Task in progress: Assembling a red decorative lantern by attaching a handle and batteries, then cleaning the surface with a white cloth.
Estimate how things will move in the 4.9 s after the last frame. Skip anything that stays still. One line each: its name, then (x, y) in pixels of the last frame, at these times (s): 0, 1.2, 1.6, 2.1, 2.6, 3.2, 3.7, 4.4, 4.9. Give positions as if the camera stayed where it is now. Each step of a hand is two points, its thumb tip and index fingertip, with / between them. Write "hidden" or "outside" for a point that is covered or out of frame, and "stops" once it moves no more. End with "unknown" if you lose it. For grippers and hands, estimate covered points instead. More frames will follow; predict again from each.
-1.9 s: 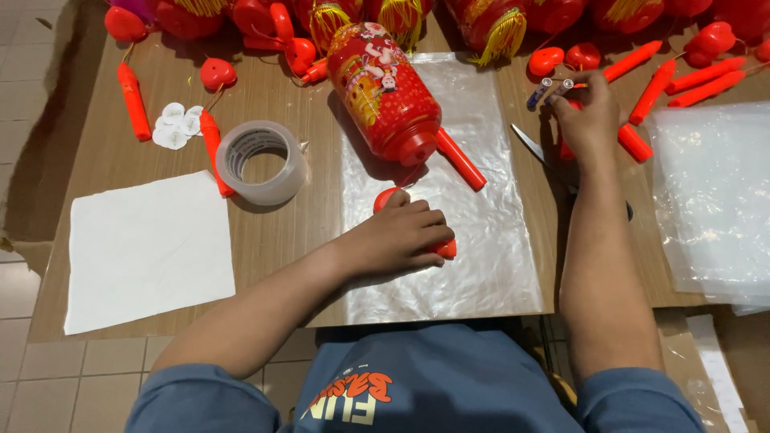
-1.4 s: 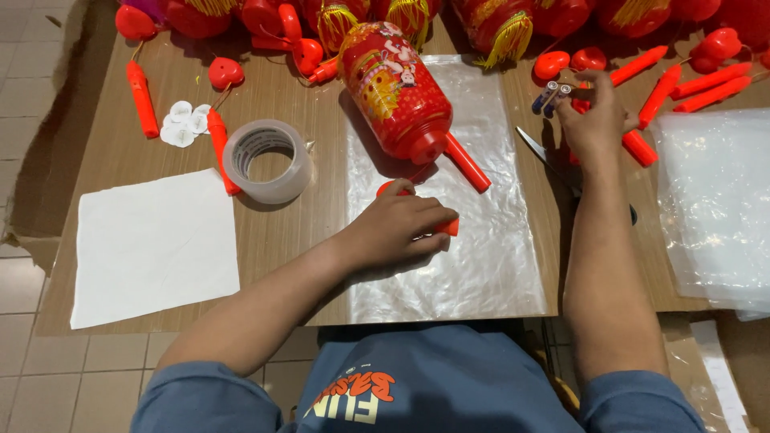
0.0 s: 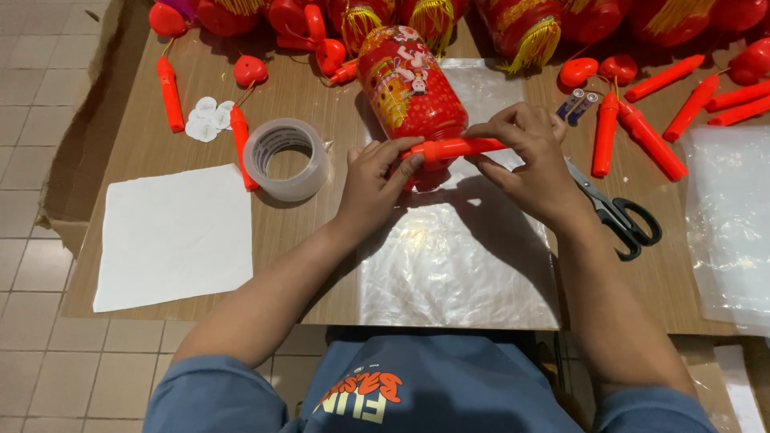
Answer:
red tube handle: (469, 147) (466, 151) (465, 153) (468, 152) (465, 151) (470, 148) (467, 156) (489, 156) (511, 125)
small red handle cap: (419, 152) (413, 147) (414, 147) (417, 149) (414, 147) (414, 149) (417, 154) (424, 161) (501, 189)
left hand: (420, 159)/(423, 141) (413, 153)/(418, 132) (412, 153)/(419, 133) (417, 158)/(422, 134) (415, 154)/(418, 131) (416, 157)/(416, 137) (419, 160)/(420, 143) (427, 172)/(427, 148) (360, 138)/(356, 101)
right hand: (470, 161)/(466, 136) (473, 163)/(468, 131) (483, 144)/(475, 169) (488, 133)/(480, 139) (483, 140)/(478, 152) (478, 152)/(477, 133) (484, 148)/(482, 166) (505, 178)/(487, 140) (522, 109)/(488, 138)

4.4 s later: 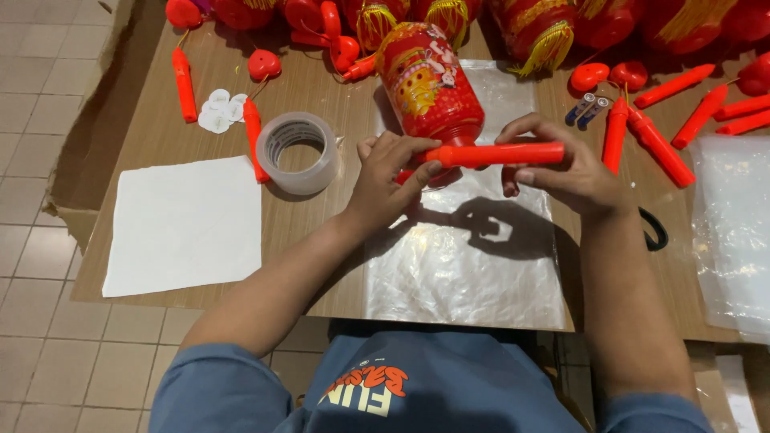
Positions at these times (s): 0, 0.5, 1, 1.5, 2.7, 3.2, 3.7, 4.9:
red tube handle: (503, 154) (526, 123) (470, 135) (441, 153) (446, 174) stops
small red handle cap: (438, 156) (513, 185) (499, 186) (488, 177) (481, 172) stops
red plastic heart pendant: hidden (473, 214) (489, 209) (497, 211) hidden hidden hidden hidden
white cloth: (185, 225) (185, 225) (184, 220) (260, 136) (403, 219) (400, 215) (398, 215) (393, 221)
left hand: (440, 167)/(441, 144) (377, 130)/(374, 94) (218, 226)/(199, 208) (250, 177)/(250, 163) (435, 146)/(413, 181) (431, 147)/(412, 172) (429, 146)/(411, 172) (429, 144)/(404, 188)
right hand: (517, 176)/(500, 138) (538, 108)/(502, 136) (493, 172)/(488, 136) (460, 180)/(459, 147) (457, 188)/(448, 164) (452, 192)/(448, 164) (452, 190)/(451, 168) (455, 188)/(454, 157)

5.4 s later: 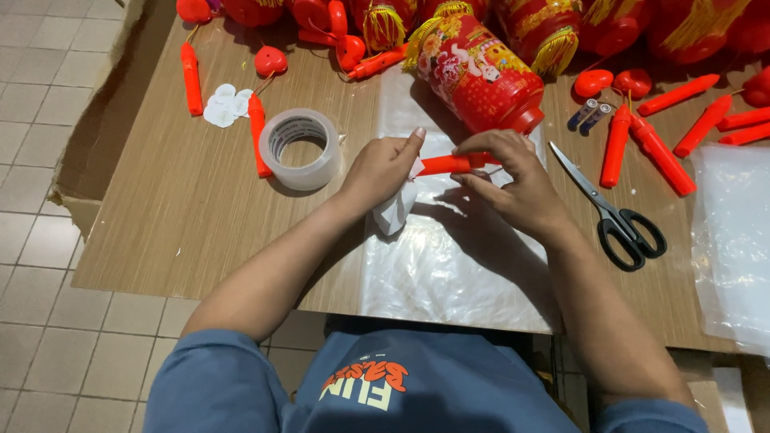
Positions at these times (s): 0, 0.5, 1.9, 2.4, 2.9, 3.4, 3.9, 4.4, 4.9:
red tube handle: (440, 165) (469, 149) (471, 165) (484, 169) (472, 176) (466, 189) (478, 174) (494, 146) (465, 168)
small red handle cap: (476, 160) (497, 129) hidden hidden hidden hidden hidden (440, 178) hidden
red plastic heart pendant: hidden hidden hidden hidden hidden hidden hidden (416, 185) (449, 204)
white cloth: (396, 204) (441, 209) (425, 176) (436, 174) (433, 163) (426, 200) (441, 164) (425, 138) (453, 132)
left hand: (421, 133)/(402, 177) (460, 171)/(445, 161) (436, 148)/(434, 149) (445, 167)/(447, 149) (439, 152)/(430, 151) (444, 166)/(424, 180) (442, 157)/(424, 165) (402, 117)/(413, 115) (443, 166)/(449, 144)
right hand: (458, 181)/(457, 153) (468, 147)/(466, 137) (462, 172)/(455, 161) (464, 183)/(462, 152) (451, 184)/(450, 160) (441, 199)/(446, 179) (461, 171)/(466, 169) (490, 148)/(496, 128) (450, 179)/(438, 161)

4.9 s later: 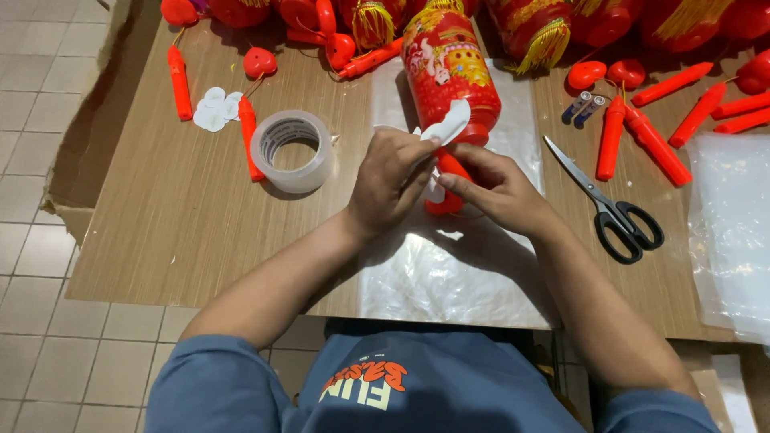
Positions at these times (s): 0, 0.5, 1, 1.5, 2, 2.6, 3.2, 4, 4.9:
red tube handle: (452, 168) (455, 151) (503, 135) (476, 131) stops
red plastic heart pendant: (442, 203) (448, 201) (460, 204) (444, 203) (462, 168) hidden hidden (469, 145) (458, 170)
white cloth: (443, 130) (433, 118) (405, 100) (402, 108) (446, 143) (444, 141) (404, 141) (433, 132) (449, 154)
left hand: (434, 165)/(439, 142) (422, 149)/(430, 130) (404, 138)/(402, 87) (385, 120)/(386, 93) (443, 185)/(440, 153) (471, 197)/(497, 163) (462, 176)/(481, 136) (454, 173)/(465, 127) (457, 189)/(478, 160)
right hand: (441, 178)/(429, 160) (480, 138)/(469, 118) (499, 142)/(506, 117) (442, 210)/(435, 174) (481, 141)/(454, 131) (504, 124)/(435, 134) (500, 130)/(426, 129) (498, 135)/(452, 118) (450, 188)/(468, 135)

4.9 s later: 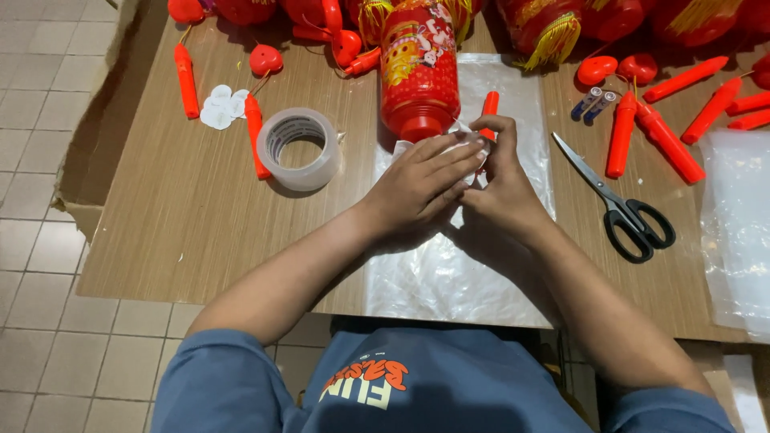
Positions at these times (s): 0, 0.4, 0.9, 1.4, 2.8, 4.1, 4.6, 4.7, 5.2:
red decorated lantern: (419, 70) (419, 70) (419, 70) (419, 70) (471, 119) (448, 135) (450, 134) (451, 137) (475, 114)
red plastic heart pendant: (465, 166) (460, 176) (454, 178) (447, 179) (455, 206) (421, 238) (420, 235) (421, 231) (436, 201)
white cloth: (457, 150) (444, 164) (460, 158) (430, 149) (428, 122) (456, 154) (455, 146) (440, 127) (421, 113)
left hand: (465, 185)/(486, 156) (461, 174)/(460, 153) (466, 187)/(465, 165) (444, 150)/(437, 139) (426, 149)/(434, 126) (441, 183)/(452, 166) (436, 171)/(448, 159) (422, 152)/(429, 145) (412, 142)/(422, 135)
right hand: (458, 185)/(476, 130) (444, 195)/(460, 125) (437, 188)/(459, 121) (428, 199)/(457, 120) (457, 169)/(510, 80) (437, 194)/(453, 116) (437, 190)/(455, 112) (443, 182)/(462, 107) (454, 164)/(512, 79)

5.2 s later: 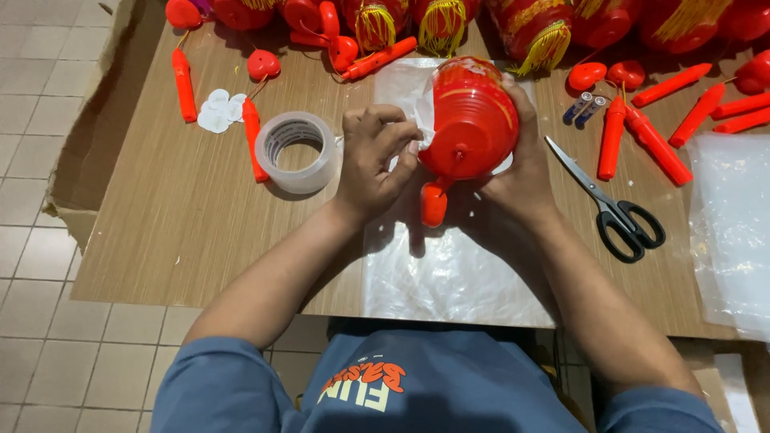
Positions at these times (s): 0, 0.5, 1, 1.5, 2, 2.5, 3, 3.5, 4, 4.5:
red decorated lantern: (472, 118) (460, 128) (448, 133) (461, 126) (462, 123) (452, 131) stops
red plastic heart pendant: (433, 204) (430, 214) (421, 233) (425, 215) (439, 209) (426, 226) (428, 223) (426, 224) (424, 225) (413, 228)
white cloth: (419, 118) (427, 126) (452, 150) (422, 135) (434, 138) (449, 140) (424, 123) (420, 123) (420, 121) (440, 131)
left hand: (410, 145)/(419, 139) (429, 167)/(431, 155) (447, 191)/(459, 179) (429, 154)/(430, 148) (433, 167)/(436, 153) (439, 176)/(447, 169) (417, 149)/(427, 141) (421, 159)/(430, 146) (420, 156)/(430, 139) (424, 154)/(445, 133)
right hand: (450, 167)/(506, 85) (440, 175)/(487, 90) (434, 187)/(460, 111) (442, 176)/(483, 92) (445, 168)/(495, 83) (440, 178)/(468, 100) (437, 186)/(469, 103) (438, 181)/(466, 105) (442, 175)/(471, 104) (443, 174)/(463, 107)

